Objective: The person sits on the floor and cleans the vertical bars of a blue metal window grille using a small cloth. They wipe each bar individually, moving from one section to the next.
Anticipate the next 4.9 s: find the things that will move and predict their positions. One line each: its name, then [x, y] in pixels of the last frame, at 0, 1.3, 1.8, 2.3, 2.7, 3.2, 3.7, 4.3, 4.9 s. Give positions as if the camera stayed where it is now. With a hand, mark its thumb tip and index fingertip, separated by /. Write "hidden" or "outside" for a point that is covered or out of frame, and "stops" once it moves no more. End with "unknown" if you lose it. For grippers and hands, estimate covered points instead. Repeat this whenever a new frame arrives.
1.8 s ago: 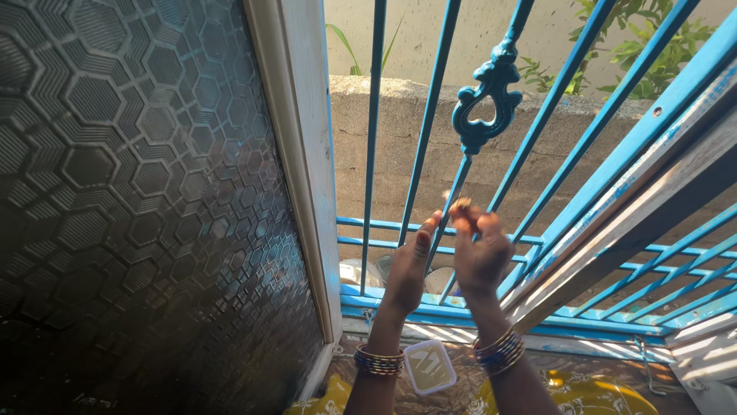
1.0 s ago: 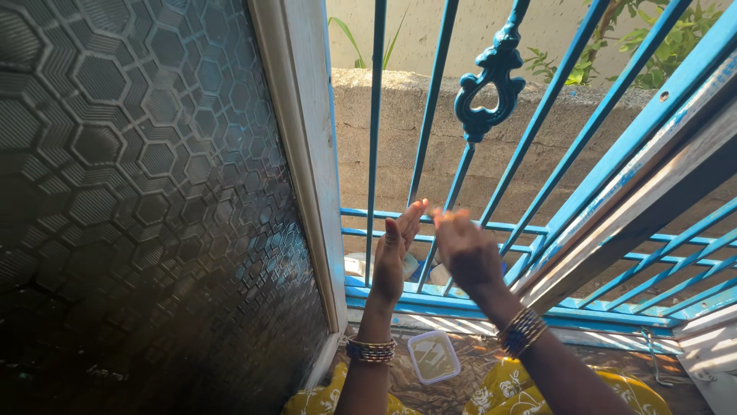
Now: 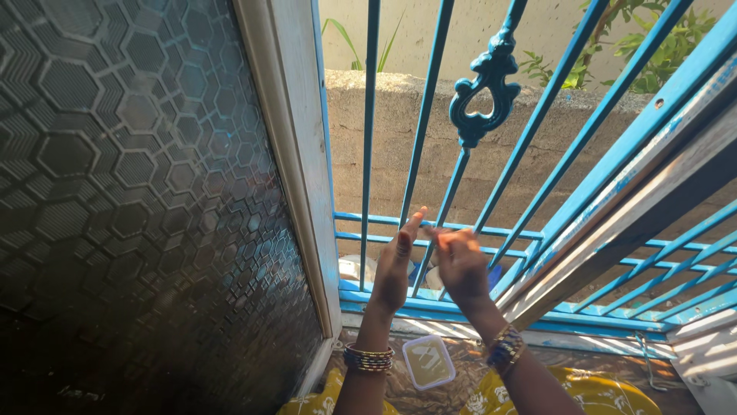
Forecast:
small brownish cloth: [432, 232] [464, 188] [442, 218] [452, 253] [431, 229] [425, 224] [435, 234] [439, 248] [428, 244]
left hand: [401, 235]/[419, 212] [404, 245]/[423, 203] [388, 241]/[409, 202] [387, 247]/[409, 220] [394, 255]/[415, 224] [393, 253]/[413, 224] [391, 254]/[419, 226] [387, 251]/[413, 221] [395, 255]/[419, 228]
right hand: [435, 238]/[440, 239] [463, 194]/[465, 177] [436, 215]/[429, 208] [445, 253]/[456, 247] [435, 240]/[437, 237] [426, 237]/[434, 238] [438, 243]/[440, 241] [439, 250]/[444, 248] [433, 247]/[424, 238]

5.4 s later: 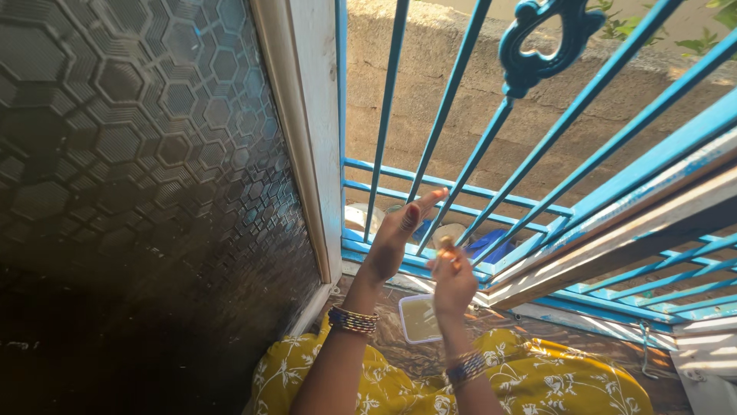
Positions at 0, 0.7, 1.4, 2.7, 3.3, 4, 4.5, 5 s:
small brownish cloth: [447, 244] [443, 231] hidden [435, 286] [440, 318] [441, 320] [440, 316] [439, 312]
left hand: [410, 208]/[442, 192] [420, 215]/[450, 206] [418, 223]/[444, 209] [417, 227]/[437, 217] [425, 235]/[435, 224] [438, 245]/[438, 236] [435, 244]/[437, 238] [436, 236]/[438, 239]
right hand: [444, 251]/[441, 242] [439, 238]/[440, 227] [428, 251]/[429, 238] [436, 291]/[437, 289] [436, 328]/[434, 316] [440, 330]/[436, 317] [440, 321]/[450, 321] [438, 320]/[437, 312]

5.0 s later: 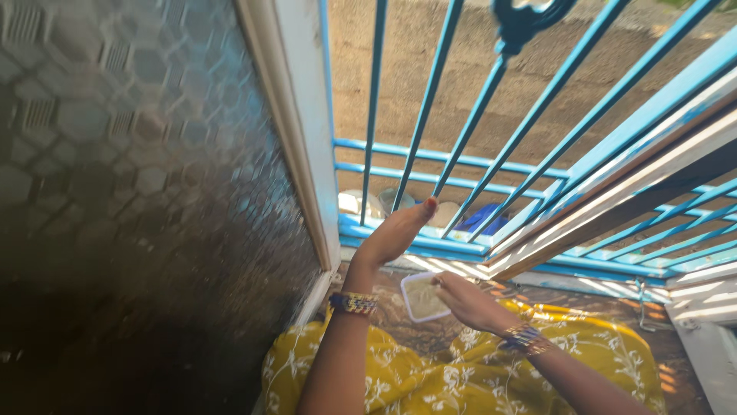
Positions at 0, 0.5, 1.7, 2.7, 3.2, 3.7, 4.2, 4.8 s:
small brownish cloth: [436, 280] [517, 140] [486, 154] [606, 8] [603, 4] outside outside outside
left hand: [432, 203]/[433, 208] [458, 179]/[494, 145] [434, 179]/[474, 153] [518, 185]/[540, 119] [510, 188]/[536, 126] [497, 183]/[533, 132] [498, 185]/[527, 133] [499, 182]/[534, 131]
right hand: [436, 288]/[434, 281] [538, 142]/[543, 125] [507, 166]/[504, 152] [624, 52]/[617, 34] [637, 28]/[631, 8] unknown

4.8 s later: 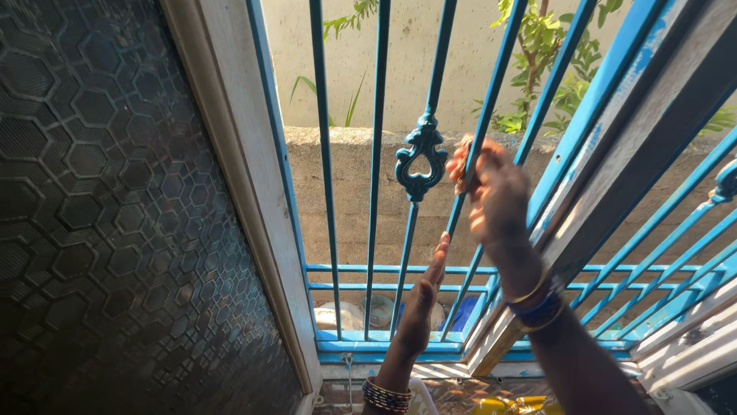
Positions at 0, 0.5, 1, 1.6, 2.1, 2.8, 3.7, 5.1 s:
small brownish cloth: [465, 168] [474, 139] [470, 154] [451, 213] [440, 266] [423, 249] [457, 202] [439, 211]
left hand: [423, 283]/[444, 243] [424, 285]/[444, 246] [413, 279]/[442, 244] [387, 273]/[417, 240] [402, 279]/[424, 253] [394, 285]/[413, 256] [414, 293]/[423, 257] [412, 295]/[428, 263]
right hand: [481, 144]/[466, 140] [491, 117]/[474, 115] [487, 147]/[471, 135] [466, 202]/[453, 192] [446, 268]/[444, 253] [431, 262]/[429, 256] [466, 202]/[456, 200] [451, 217]/[444, 210]

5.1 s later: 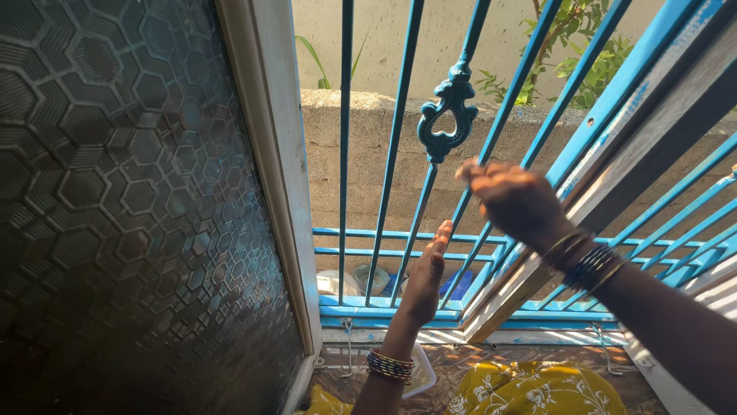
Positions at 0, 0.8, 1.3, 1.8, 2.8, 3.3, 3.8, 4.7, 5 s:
small brownish cloth: [466, 171] [472, 164] [492, 122] [502, 108] [526, 76] [456, 214] [451, 267] [438, 232] [437, 255]
left hand: [435, 256]/[447, 226] [440, 261]/[453, 223] [437, 254]/[453, 222] [432, 252]/[452, 221] [420, 246]/[449, 221] [415, 245]/[440, 225] [403, 241]/[428, 226] [405, 255]/[418, 235] [407, 256]/[417, 234]
right hand: [479, 178]/[472, 170] [484, 163]/[483, 158] [499, 118]/[511, 103] unknown

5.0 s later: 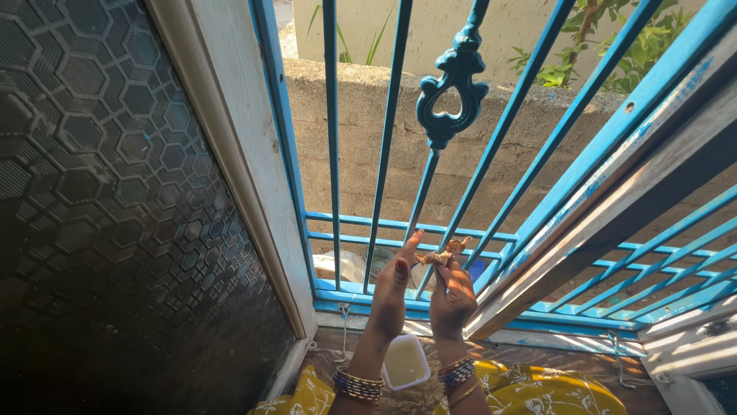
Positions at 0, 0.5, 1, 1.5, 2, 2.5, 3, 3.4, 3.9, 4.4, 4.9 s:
small brownish cloth: [442, 255] [453, 245] [444, 254] [452, 253] [446, 222] [460, 231] [460, 248] [461, 242] [430, 272] [427, 251] [449, 258]
left hand: [399, 261]/[418, 232] [409, 267]/[426, 231] [410, 267]/[436, 233] [409, 269]/[435, 232] [399, 264]/[427, 230] [395, 262]/[425, 229] [400, 262]/[429, 233] [399, 256]/[425, 237] [392, 255]/[422, 239] [380, 268]/[410, 245] [387, 263]/[413, 248]
right hand: [437, 266]/[439, 258] [451, 249]/[462, 243] [449, 254]/[455, 249] [454, 256]/[462, 253] [458, 231]/[446, 212] [464, 254]/[466, 234] [454, 259]/[462, 248] [455, 262]/[456, 254] [433, 285]/[436, 274] [433, 272]/[432, 251] [453, 273]/[456, 261]

